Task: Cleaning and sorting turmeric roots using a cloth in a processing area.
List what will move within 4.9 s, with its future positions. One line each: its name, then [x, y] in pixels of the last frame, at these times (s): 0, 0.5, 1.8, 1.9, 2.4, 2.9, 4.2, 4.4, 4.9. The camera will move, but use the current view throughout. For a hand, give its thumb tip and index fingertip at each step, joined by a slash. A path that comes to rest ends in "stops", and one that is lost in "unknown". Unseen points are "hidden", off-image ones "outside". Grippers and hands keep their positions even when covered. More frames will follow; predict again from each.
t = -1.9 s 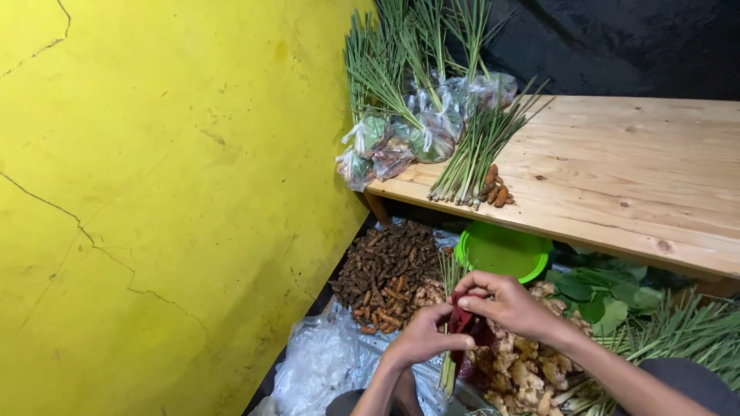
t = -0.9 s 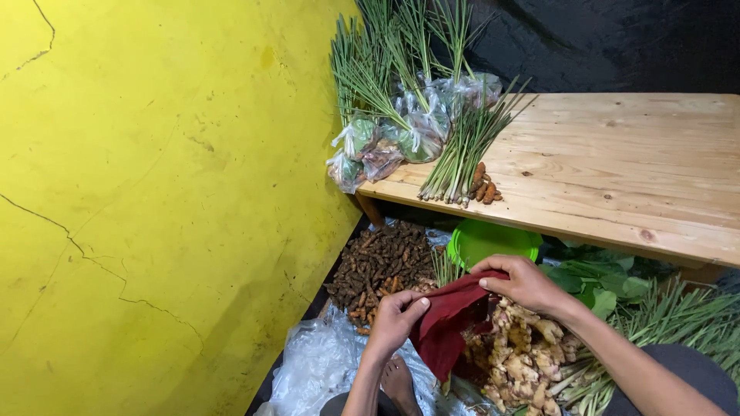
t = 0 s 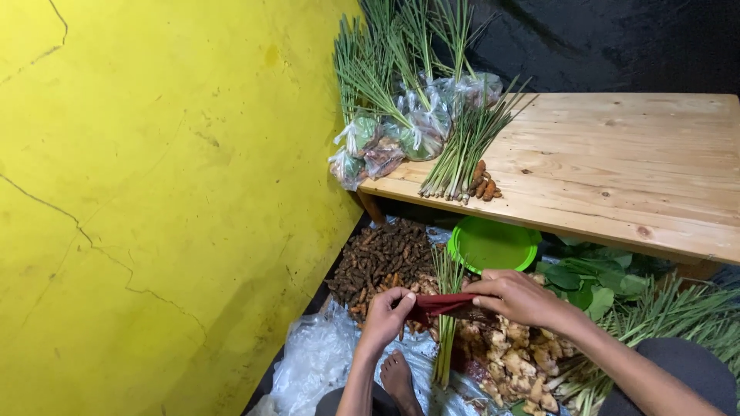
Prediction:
dark red cloth: [442, 306] [473, 352] [461, 332] [464, 329] [462, 331] [475, 351] [467, 307] [454, 318] [456, 324]
left hand: [413, 294]/[421, 302] [443, 357]/[451, 355] [440, 330]/[436, 333] [443, 335]/[437, 338] [439, 331]/[436, 331] [467, 352]/[470, 335] [422, 307]/[420, 298] [419, 304]/[420, 295] [411, 290]/[417, 286]
right hand: [477, 304]/[462, 292] [472, 320]/[457, 318] [483, 309]/[467, 313] [490, 307]/[468, 313] [494, 316]/[489, 311] [464, 328]/[461, 328] [514, 303]/[500, 301] [504, 324]/[487, 319] [500, 334]/[491, 330]

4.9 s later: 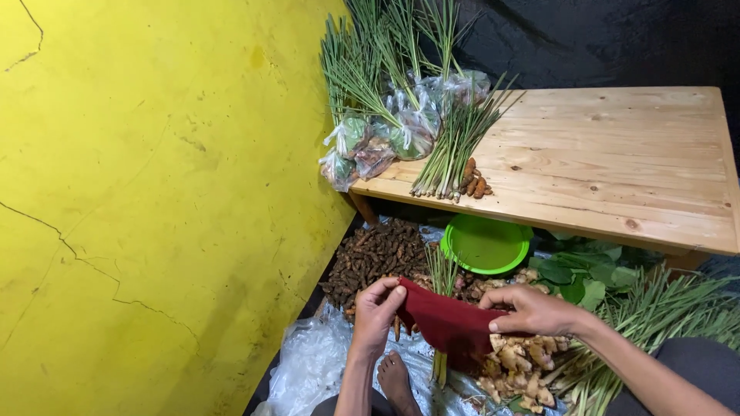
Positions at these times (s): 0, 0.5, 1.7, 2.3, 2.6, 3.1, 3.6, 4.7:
dark red cloth: [449, 321] [431, 308] [461, 300] [462, 326] [448, 317] [449, 313] [453, 310] [458, 328]
left hand: [403, 289]/[410, 285] [380, 277]/[381, 273] [440, 304]/[446, 292] [434, 298]/[442, 290] [425, 296]/[432, 289] [415, 301]/[425, 298] [423, 308]/[430, 309] [431, 313]/[440, 309]
right hand: [493, 331]/[484, 327] [475, 310]/[474, 319] [477, 278]/[472, 278] [476, 298]/[480, 280] [455, 324]/[449, 309] [459, 311]/[449, 302] [464, 300]/[454, 293] [470, 306]/[460, 286]

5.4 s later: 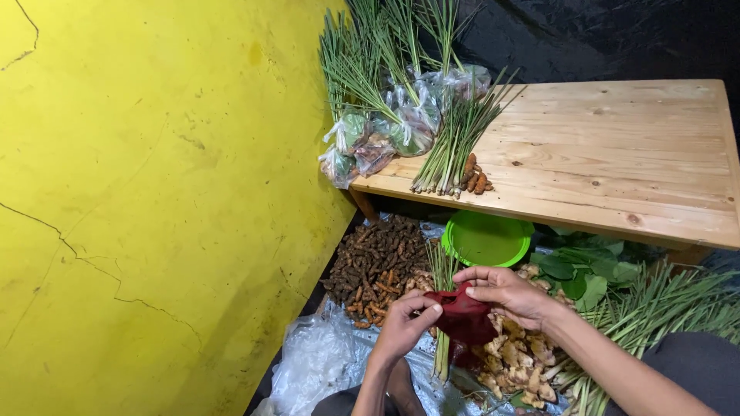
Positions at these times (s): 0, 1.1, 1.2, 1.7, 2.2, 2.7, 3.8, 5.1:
dark red cloth: [464, 317] [450, 321] [450, 322] [461, 325] [454, 331] [463, 338] [467, 322] [494, 287]
left hand: [441, 309]/[445, 310] [443, 314]/[442, 316] [442, 315]/[441, 317] [446, 319]/[443, 319] [445, 320]/[443, 317] [435, 308]/[434, 315] [454, 325]/[457, 324] [363, 265]/[369, 261]
right hand: [465, 296]/[455, 282] [462, 307]/[452, 286] [460, 311]/[450, 287] [465, 318]/[452, 293] [461, 344]/[450, 319] [466, 322]/[459, 318] [487, 304]/[480, 286] [487, 269]/[472, 273]

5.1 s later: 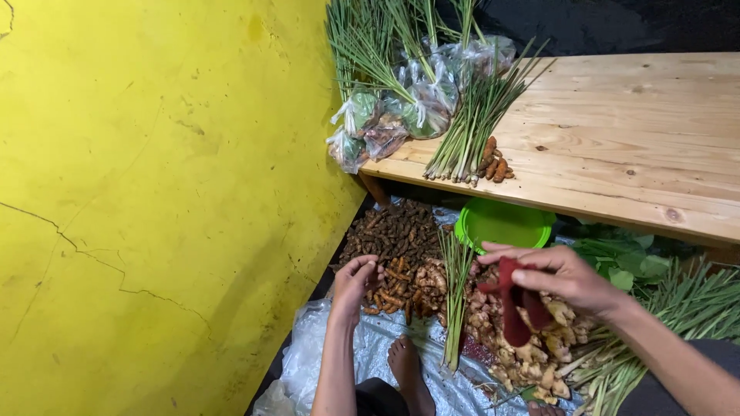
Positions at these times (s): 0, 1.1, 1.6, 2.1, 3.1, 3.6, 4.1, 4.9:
dark red cloth: [516, 300] [484, 295] [535, 333] [492, 320] [474, 276] [477, 271] [494, 297] [475, 288]
small orange turmeric root: hidden hidden hidden hidden [391, 258] [413, 252] [443, 278] [449, 286]
left hand: [371, 263]/[378, 259] [390, 335]/[396, 334] unknown
right hand: [509, 281]/[492, 283] [495, 282]/[484, 290] [399, 314]/[403, 317] [395, 292]/[394, 289] [478, 247]/[468, 258] [475, 254]/[465, 248] [471, 271]/[463, 269] [466, 276]/[454, 271]

